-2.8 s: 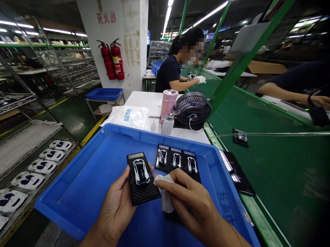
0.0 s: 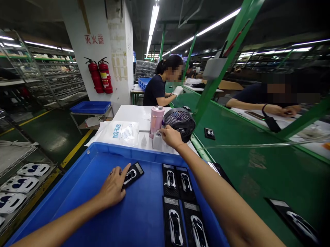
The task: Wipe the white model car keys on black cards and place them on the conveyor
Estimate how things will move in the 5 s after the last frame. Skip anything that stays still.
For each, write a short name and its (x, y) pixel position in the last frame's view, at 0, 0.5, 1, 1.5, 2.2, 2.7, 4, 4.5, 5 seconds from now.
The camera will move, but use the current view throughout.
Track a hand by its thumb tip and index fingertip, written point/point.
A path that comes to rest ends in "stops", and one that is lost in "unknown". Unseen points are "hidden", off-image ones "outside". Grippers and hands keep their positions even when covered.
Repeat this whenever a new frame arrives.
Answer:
white wiping cloth: (159, 132) (167, 130) (171, 230) (150, 224) (157, 242) (152, 230) (176, 246) (177, 228) (164, 235)
white model car on black card: (131, 176) (128, 182) (136, 209) (142, 220) (138, 219) (137, 228) outside (136, 220) (139, 217)
left hand: (125, 189)/(130, 164) (130, 172)/(130, 174) (129, 192)/(134, 195) (128, 209)/(121, 196) (129, 206)/(126, 193) (134, 213)/(134, 202) (134, 222)/(149, 233) (128, 205)/(133, 194) (132, 201)/(139, 196)
right hand: (160, 134)/(161, 130) (166, 128)/(166, 126) (176, 215)/(158, 206) (162, 236)/(144, 220) (163, 243)/(146, 233) (164, 246)/(146, 234) (177, 229)/(159, 239) (179, 214)/(165, 205) (170, 232)/(153, 220)

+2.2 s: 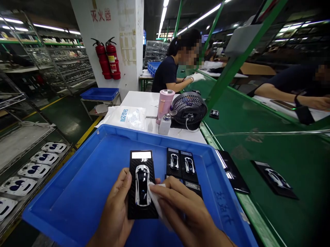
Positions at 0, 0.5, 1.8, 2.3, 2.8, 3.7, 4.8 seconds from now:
white wiping cloth: (158, 199) (154, 192) (175, 205) (177, 192) (165, 195) (164, 197) (166, 194)
white model car on black card: (142, 185) (141, 188) (136, 216) (140, 185) (143, 184) (143, 183) (133, 180)
left hand: (134, 174)/(132, 165) (139, 177)/(139, 170) (138, 185)/(151, 194) (134, 173)/(138, 166) (137, 171)/(144, 169) (135, 171)/(143, 169) (126, 172)/(127, 162)
right hand: (163, 202)/(148, 191) (164, 205)/(148, 194) (177, 193)/(160, 198) (180, 182)/(167, 174) (170, 194)/(155, 182) (170, 196)/(154, 186) (169, 185)/(157, 177)

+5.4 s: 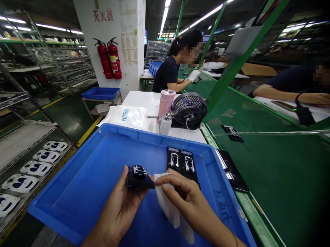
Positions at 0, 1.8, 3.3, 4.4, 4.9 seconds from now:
white wiping cloth: (169, 204) (286, 199) (187, 170) (158, 192) (159, 189)
white model car on black card: (139, 176) hidden (257, 149) stops
white model car on black card: hidden (160, 184) (133, 182) (149, 179) (149, 181)
left hand: (131, 169)/(137, 168) (147, 192)/(161, 167) (139, 169)/(132, 175) (136, 168)/(135, 160) (136, 167)/(143, 161)
right hand: (162, 183)/(155, 186) (279, 178)/(277, 164) (187, 154)/(176, 151) (167, 196)/(152, 188) (165, 195)/(152, 182)

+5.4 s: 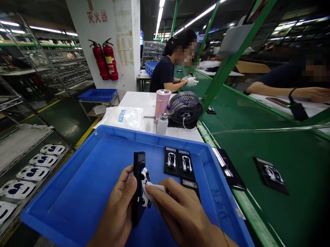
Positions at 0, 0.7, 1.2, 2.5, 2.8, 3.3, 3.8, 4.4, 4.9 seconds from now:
white wiping cloth: (155, 189) (165, 181) (163, 190) (167, 170) (164, 182) (158, 186) (174, 203) hidden hidden
white model car on black card: (141, 188) (143, 206) (138, 220) (131, 187) (135, 180) (138, 181) (137, 179) hidden hidden
left hand: (135, 173)/(139, 165) (138, 180)/(153, 189) (137, 187)/(154, 208) (126, 173)/(138, 173) (127, 170)/(136, 170) (131, 172)/(140, 171) (129, 173)/(132, 169) (161, 195)/(154, 161) (182, 175)/(172, 146)
right hand: (163, 202)/(146, 189) (169, 183)/(156, 174) (169, 187)/(153, 187) (175, 175)/(163, 165) (168, 181)/(157, 171) (166, 193)/(152, 183) (166, 178)/(162, 180) unknown

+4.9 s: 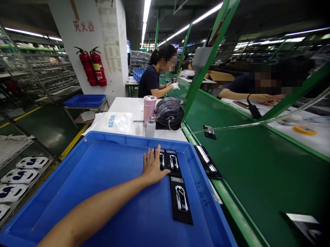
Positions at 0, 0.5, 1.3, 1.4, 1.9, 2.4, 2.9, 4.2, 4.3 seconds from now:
white wiping cloth: hidden hidden (195, 191) (200, 191) (168, 127) (152, 119) (153, 116) (146, 183) (145, 184)
white model car on black card: (161, 160) (151, 161) (133, 158) (129, 161) (117, 175) (112, 176) (114, 182) (127, 187) (128, 187)
left hand: (169, 172)/(160, 146) (156, 168)/(152, 148) (129, 164)/(132, 149) (123, 169)/(129, 150) (118, 164)/(117, 159) (119, 164)/(114, 173) (114, 165)/(119, 170) (119, 172)/(123, 168) (119, 172)/(123, 168)

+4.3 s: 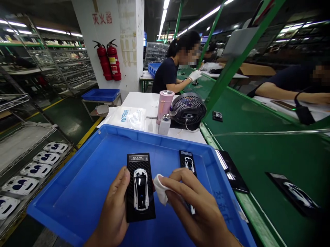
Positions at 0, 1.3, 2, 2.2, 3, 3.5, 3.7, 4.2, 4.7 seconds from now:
white wiping cloth: (161, 189) (149, 197) (155, 186) (163, 181) (177, 183) (168, 193) (162, 193) (169, 187) (172, 202)
white model car on black card: (141, 188) (138, 189) (145, 206) (145, 215) (134, 203) (141, 182) (142, 184) (142, 183) (138, 180)
left hand: (131, 170)/(135, 165) (133, 173)/(134, 166) (142, 178)/(154, 186) (144, 183)/(160, 194) (135, 176)/(149, 182) (133, 168)/(141, 170) (135, 171)/(142, 172) (133, 170)/(138, 172) (128, 169)/(130, 163)
right hand: (172, 192)/(161, 177) (162, 201)/(148, 190) (167, 189)/(150, 184) (175, 184)/(157, 175) (189, 185)/(170, 179) (177, 193)/(164, 182) (171, 194)/(157, 181) (175, 189)/(165, 178) (165, 183)/(158, 189)

